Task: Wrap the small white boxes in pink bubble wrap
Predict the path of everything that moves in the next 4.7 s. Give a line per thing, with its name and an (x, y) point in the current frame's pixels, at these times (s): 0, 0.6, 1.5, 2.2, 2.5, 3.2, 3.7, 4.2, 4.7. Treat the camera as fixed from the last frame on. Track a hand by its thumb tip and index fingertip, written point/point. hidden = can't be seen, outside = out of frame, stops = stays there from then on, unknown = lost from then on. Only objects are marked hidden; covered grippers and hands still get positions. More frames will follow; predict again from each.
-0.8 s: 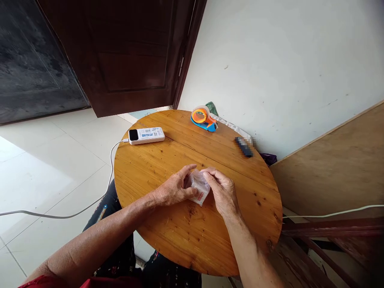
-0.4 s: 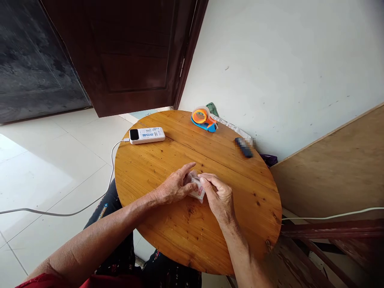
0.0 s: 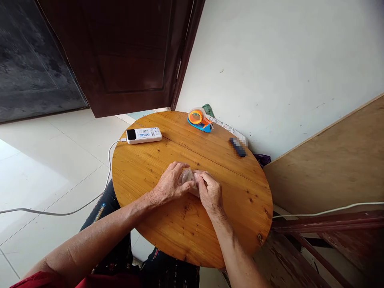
pink bubble wrap with small white box inside: (189, 181) (191, 182) (192, 181) (192, 181) (191, 180) (191, 181) (191, 181) (193, 182) (191, 188)
left hand: (192, 183)/(191, 168) (185, 186)/(191, 176) (186, 187)/(193, 179) (181, 177)/(186, 173) (183, 183)/(192, 178) (176, 174)/(181, 172) (188, 179)/(187, 170) (190, 190)/(187, 157) (192, 184)/(196, 171)
right hand: (198, 173)/(191, 174) (198, 179)/(192, 177) (208, 178)/(202, 178) (207, 177)/(202, 177) (198, 182)/(192, 182) (203, 182)/(201, 172) (198, 179)/(195, 177) (205, 164)/(203, 167) (204, 148)/(203, 148)

